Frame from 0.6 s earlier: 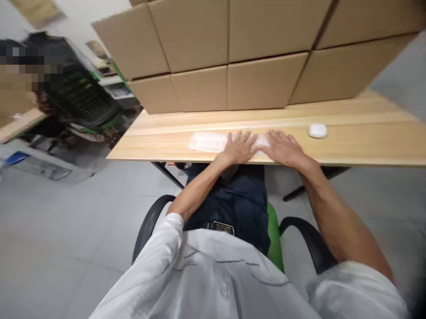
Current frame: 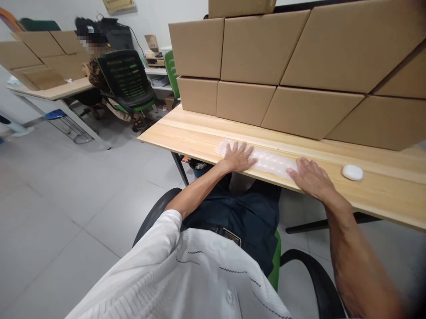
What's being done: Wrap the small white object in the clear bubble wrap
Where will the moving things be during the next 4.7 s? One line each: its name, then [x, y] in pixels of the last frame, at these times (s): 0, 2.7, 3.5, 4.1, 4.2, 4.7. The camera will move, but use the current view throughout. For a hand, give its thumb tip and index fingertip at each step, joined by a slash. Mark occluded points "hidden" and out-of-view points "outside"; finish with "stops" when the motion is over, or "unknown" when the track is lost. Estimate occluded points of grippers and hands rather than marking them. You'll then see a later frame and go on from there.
small white rounded case: [352, 173] [352, 173] [347, 167] [355, 163] [350, 167] [281, 163]
left hand: [255, 159]/[251, 146] [251, 161]/[253, 153] [259, 166]/[259, 158] [264, 159]/[262, 162] [264, 157]/[263, 161] [268, 153]/[266, 156]
right hand: [288, 167]/[296, 160] [261, 200]/[248, 188] [338, 167]/[345, 159] [348, 165]/[351, 155] [343, 168]/[345, 152] [285, 170]/[279, 160]

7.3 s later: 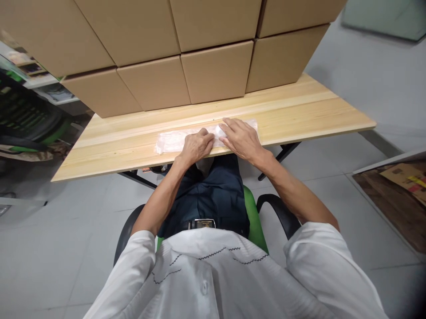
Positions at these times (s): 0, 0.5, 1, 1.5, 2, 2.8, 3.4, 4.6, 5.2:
small white rounded case: [220, 131] [222, 131] [222, 131] [222, 131] [220, 136] [220, 139] [208, 145] stops
clear bubble wrap strip: [207, 136] [207, 136] [207, 137] [207, 137] [207, 140] [204, 138] [201, 142] [201, 130] [200, 128]
left hand: [211, 140]/[212, 141] [219, 142]/[214, 125] [228, 153]/[225, 131] [229, 153]/[226, 133] [223, 156]/[221, 138] [220, 155]/[221, 140] [200, 155]/[204, 145] [200, 141]/[196, 151] [201, 147]/[201, 135]
right hand: [222, 139]/[217, 128] [226, 143]/[224, 133] [231, 148]/[227, 141] [237, 133]/[234, 132] [252, 141]/[239, 133] [243, 150]/[234, 148] [215, 169]/[206, 167] [204, 140]/[215, 144] [201, 138]/[203, 137]

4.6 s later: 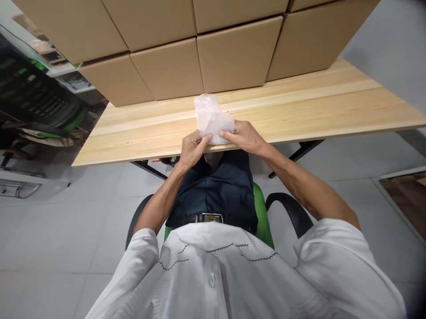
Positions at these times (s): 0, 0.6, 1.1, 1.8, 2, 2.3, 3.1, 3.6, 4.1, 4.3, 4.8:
small white rounded case: [216, 136] [219, 137] [219, 136] [217, 137] [217, 138] [214, 136] [211, 128] [210, 128] [212, 129] stops
left hand: [212, 134]/[207, 144] [212, 140]/[213, 127] [216, 145]/[214, 135] [217, 146]/[217, 135] [215, 145]/[214, 134] [207, 144]/[210, 131] [205, 125]/[201, 120] [200, 123]/[201, 117] [206, 129]/[201, 114] [211, 136]/[215, 124] [204, 136]/[214, 123]
right hand: [216, 132]/[227, 137] [213, 130]/[215, 129] [211, 127]/[205, 117] [217, 138]/[210, 125] [217, 146]/[210, 132] [218, 144]/[211, 131] [214, 121]/[213, 119] [215, 120]/[217, 122] stops

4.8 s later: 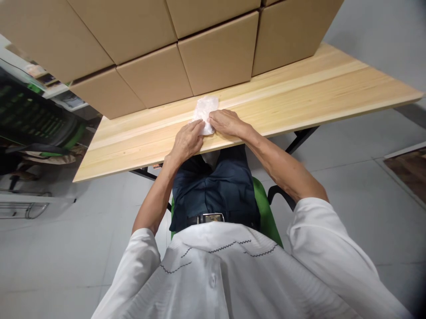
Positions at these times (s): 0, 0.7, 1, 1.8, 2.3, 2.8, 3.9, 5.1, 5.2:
left hand: [198, 138]/[206, 124] [197, 138]/[209, 127] [197, 139]/[208, 125] [205, 138]/[210, 126] [206, 139]/[212, 132] [209, 139]/[212, 131] [206, 110]/[205, 117] [210, 126]/[210, 121] [210, 133]/[207, 119]
right hand: [209, 120]/[210, 126] [214, 121]/[212, 128] [216, 122]/[209, 126] [214, 126]/[202, 126] [212, 129]/[202, 132] [211, 130]/[204, 133] [209, 126]/[203, 118] [210, 123]/[211, 126] [211, 123]/[210, 125]

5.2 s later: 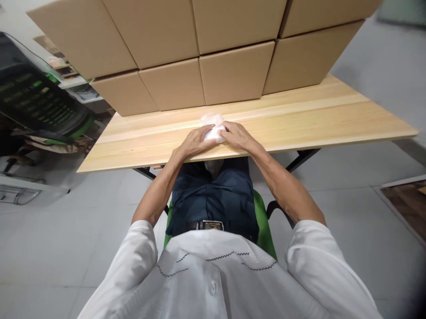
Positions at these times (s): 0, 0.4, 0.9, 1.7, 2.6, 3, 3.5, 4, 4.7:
small white rounded case: [214, 133] [213, 133] [213, 129] [215, 126] [212, 131] [210, 132] [212, 137] [210, 134] [203, 130]
clear bubble wrap strip: [214, 128] [212, 129] [212, 128] [214, 126] [211, 131] [210, 131] [213, 136] [209, 134] [202, 133]
left hand: [218, 141]/[216, 128] [214, 143]/[212, 132] [211, 128]/[210, 126] [211, 118]/[206, 113] [212, 118]/[207, 117] [213, 125]/[212, 117] [215, 123]/[215, 120] [211, 136]/[199, 119] [184, 125]/[186, 120]
right hand: [219, 132]/[218, 134] [221, 129]/[214, 127] [219, 136]/[214, 127] [220, 122]/[220, 126] [220, 132]/[220, 139] [220, 133]/[216, 137] unknown

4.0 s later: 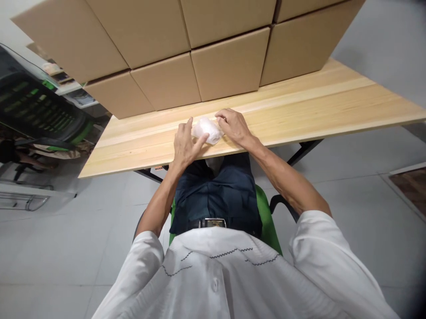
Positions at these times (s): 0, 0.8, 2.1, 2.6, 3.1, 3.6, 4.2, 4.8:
small white rounded case: [208, 130] [201, 127] [203, 122] [200, 121] [199, 122] [198, 124] stops
clear bubble wrap strip: [207, 131] [200, 130] [203, 123] [201, 124] [199, 125] [197, 128] stops
left hand: [209, 132]/[196, 116] [181, 123]/[182, 117] [202, 131]/[199, 115] [196, 130]/[195, 120] [190, 131]/[193, 123] [191, 133]/[196, 120] [194, 134]/[198, 118] [193, 134]/[200, 121]

